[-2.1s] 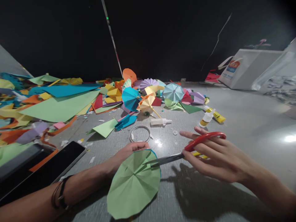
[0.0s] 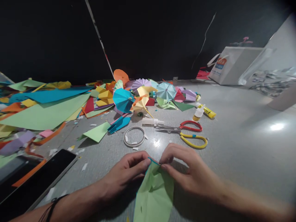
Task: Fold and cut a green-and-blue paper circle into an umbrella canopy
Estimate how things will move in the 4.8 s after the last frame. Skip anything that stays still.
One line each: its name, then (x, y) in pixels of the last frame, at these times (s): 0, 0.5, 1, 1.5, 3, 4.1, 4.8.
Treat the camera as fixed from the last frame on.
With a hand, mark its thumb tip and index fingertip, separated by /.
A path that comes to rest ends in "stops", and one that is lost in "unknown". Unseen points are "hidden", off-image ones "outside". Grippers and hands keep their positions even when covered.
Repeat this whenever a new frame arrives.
green-and-blue pleated paper circle: (155, 191) (165, 197) (167, 192) (165, 191) (144, 191) (139, 192) (141, 202)
red-and-yellow handled scissors: (183, 132) (183, 132) (183, 132) (183, 132) (187, 136) (185, 145) (184, 156)
left hand: (152, 160)/(154, 169) (154, 177)/(157, 179) (155, 176)/(158, 178) (152, 170)/(153, 171) (147, 163)/(148, 162) (148, 161)/(147, 161) (148, 174)/(149, 173)
right hand: (164, 166)/(162, 169) (166, 172)/(163, 171) (163, 169)/(166, 168) (167, 171)/(163, 170) (192, 141)/(194, 137) (184, 140)/(183, 139) (184, 145)/(186, 153)

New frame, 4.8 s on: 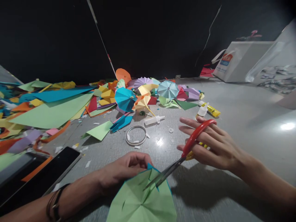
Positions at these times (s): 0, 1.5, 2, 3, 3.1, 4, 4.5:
green-and-blue pleated paper circle: (142, 200) (150, 205) (144, 199) (148, 200) (150, 200) (152, 167) (152, 160)
red-and-yellow handled scissors: (186, 155) (191, 161) (192, 159) (190, 154) (191, 154) (189, 127) (193, 131)
left hand: (150, 172)/(150, 172) (151, 192)/(151, 184) (151, 175)/(152, 174) (152, 179)/(152, 175) (152, 182)/(152, 177) (142, 186)/(157, 190) (152, 195)/(175, 189)
right hand: (187, 144)/(188, 152) (191, 151)/(199, 160) (192, 150)/(195, 153) (193, 145)/(190, 147) (193, 146)/(190, 148) (193, 129)/(190, 124) (184, 146)/(183, 146)

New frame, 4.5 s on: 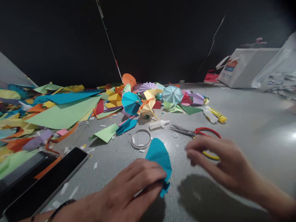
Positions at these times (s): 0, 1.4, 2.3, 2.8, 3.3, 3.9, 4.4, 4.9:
green-and-blue pleated paper circle: (158, 163) (161, 155) (169, 170) (172, 176) (173, 180) (172, 180) (171, 184) (171, 185)
left hand: (158, 198)/(182, 194) (154, 181)/(164, 177) (155, 175)/(162, 180) (162, 182)/(165, 185) (164, 190)/(170, 192) (163, 186)/(167, 192) (164, 194)/(167, 196) (165, 197)/(166, 198)
right hand: (190, 150)/(189, 151) (177, 176)/(170, 178) (181, 173)/(176, 171) (178, 179)/(171, 178) (175, 181)/(170, 184) (173, 180)/(172, 183) (174, 183)/(171, 189) (172, 184)/(173, 189)

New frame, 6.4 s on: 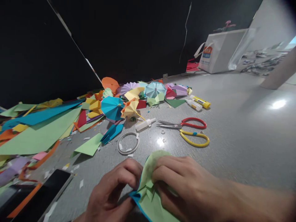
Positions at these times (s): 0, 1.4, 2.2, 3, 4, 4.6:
left hand: (141, 195)/(136, 196) (144, 197)/(140, 200) (144, 191)/(143, 200) (144, 197)/(143, 206) (146, 204)/(141, 208) (149, 202)/(145, 207)
right hand: (158, 186)/(155, 190) (152, 190)/(153, 192) (160, 186)/(158, 195) (163, 186)/(157, 194) (161, 191)/(154, 195) (159, 186)/(158, 194)

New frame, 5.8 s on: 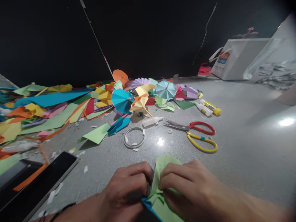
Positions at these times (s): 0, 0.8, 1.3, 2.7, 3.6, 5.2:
green-and-blue pleated paper circle: (159, 191) (158, 190) (157, 191) (163, 179) (164, 172) (165, 180)
left hand: (152, 195)/(147, 208) (153, 191)/(141, 200) (152, 189)/(152, 201) (151, 191)/(160, 193) (147, 185)/(160, 182) (149, 195)/(155, 204)
right hand: (167, 186)/(163, 193) (166, 192)/(161, 190) (164, 186)/(163, 193) (168, 182)/(165, 188) (169, 176)/(166, 183) (165, 190)/(163, 198)

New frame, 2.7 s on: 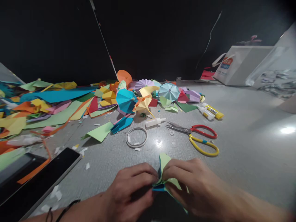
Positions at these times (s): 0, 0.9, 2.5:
green-and-blue pleated paper circle: (166, 179) (166, 172) (167, 180)
left hand: (154, 190)/(163, 193) (149, 185)/(162, 182) (151, 195)/(157, 203)
right hand: (169, 183)/(167, 188) (171, 177)/(168, 183) (167, 190)/(165, 197)

